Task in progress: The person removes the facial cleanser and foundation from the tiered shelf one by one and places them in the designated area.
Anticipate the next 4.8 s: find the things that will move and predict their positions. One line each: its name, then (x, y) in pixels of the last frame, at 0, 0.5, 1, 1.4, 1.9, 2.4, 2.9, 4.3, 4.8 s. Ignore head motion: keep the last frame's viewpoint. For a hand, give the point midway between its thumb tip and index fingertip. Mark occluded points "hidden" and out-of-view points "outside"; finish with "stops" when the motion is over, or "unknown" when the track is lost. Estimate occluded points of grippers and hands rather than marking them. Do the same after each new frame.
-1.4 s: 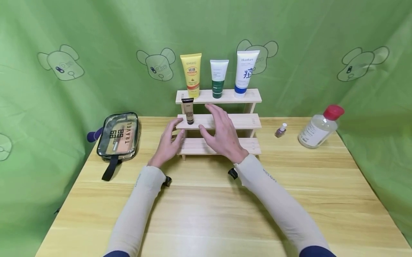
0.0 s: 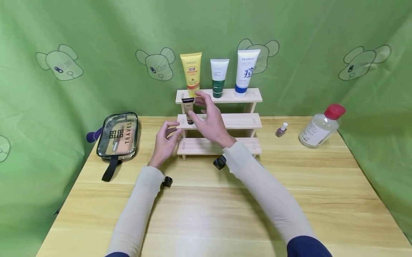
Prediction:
small beige foundation tube with black cap: (189, 109) (189, 109) (188, 112) (190, 111) (196, 112) (214, 111) (229, 110) (267, 128) (272, 140)
right hand: (202, 103) (200, 103) (200, 106) (199, 108) (205, 108) (222, 107) (238, 107) (276, 126) (281, 137)

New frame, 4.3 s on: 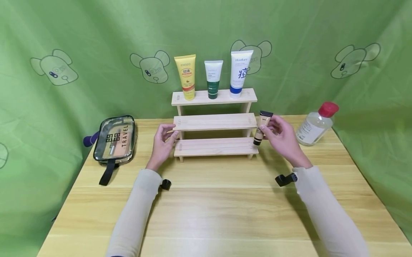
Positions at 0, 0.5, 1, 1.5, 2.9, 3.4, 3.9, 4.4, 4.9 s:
small beige foundation tube with black cap: (262, 128) (268, 139) (265, 147) (264, 151) stops
right hand: (271, 125) (277, 136) (274, 140) (272, 143) (278, 138) (272, 115) (265, 96) (261, 83) (254, 84)

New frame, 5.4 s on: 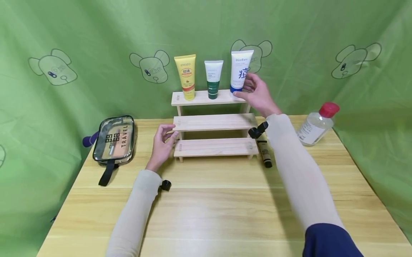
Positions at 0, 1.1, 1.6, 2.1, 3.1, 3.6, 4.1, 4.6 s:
white and blue facial cleanser tube: (240, 73) (250, 72) (262, 81) (271, 113) (265, 167) (260, 178) (255, 184) (257, 186)
right hand: (248, 84) (252, 85) (263, 94) (273, 123) (272, 171) (269, 184) (267, 187) (270, 182)

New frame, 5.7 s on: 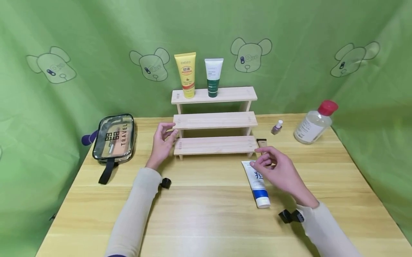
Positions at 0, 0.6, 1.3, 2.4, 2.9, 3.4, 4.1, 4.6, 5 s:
right hand: (262, 157) (250, 140) (240, 112) (230, 77) (223, 73) (223, 75) (221, 77) (222, 76) (225, 81)

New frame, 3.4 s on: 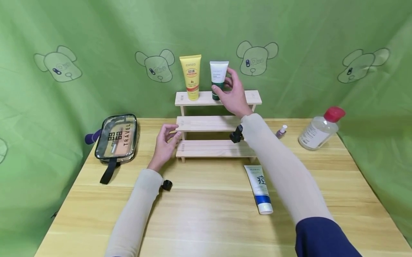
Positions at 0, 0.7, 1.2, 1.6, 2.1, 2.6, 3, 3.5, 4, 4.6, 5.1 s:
white and green facial cleanser tube: (218, 80) (219, 79) (220, 78) (223, 82) (230, 89) (237, 99) (242, 108) (248, 121) (256, 133) (267, 144) (271, 160)
right hand: (228, 78) (226, 80) (227, 79) (230, 84) (237, 91) (244, 100) (249, 110) (255, 122) (263, 133) (274, 142) (278, 157)

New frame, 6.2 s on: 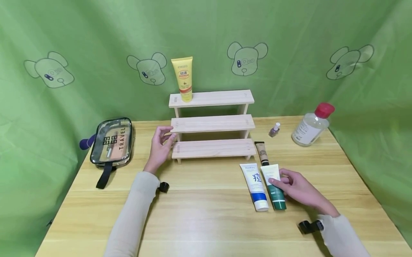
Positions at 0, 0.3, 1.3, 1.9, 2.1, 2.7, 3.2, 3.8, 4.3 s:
white and green facial cleanser tube: (274, 186) (275, 186) (271, 184) (267, 184) (264, 181) stops
right hand: (280, 178) (280, 179) (280, 171) (282, 167) (283, 163) (268, 152) (254, 140) (240, 125) (233, 110)

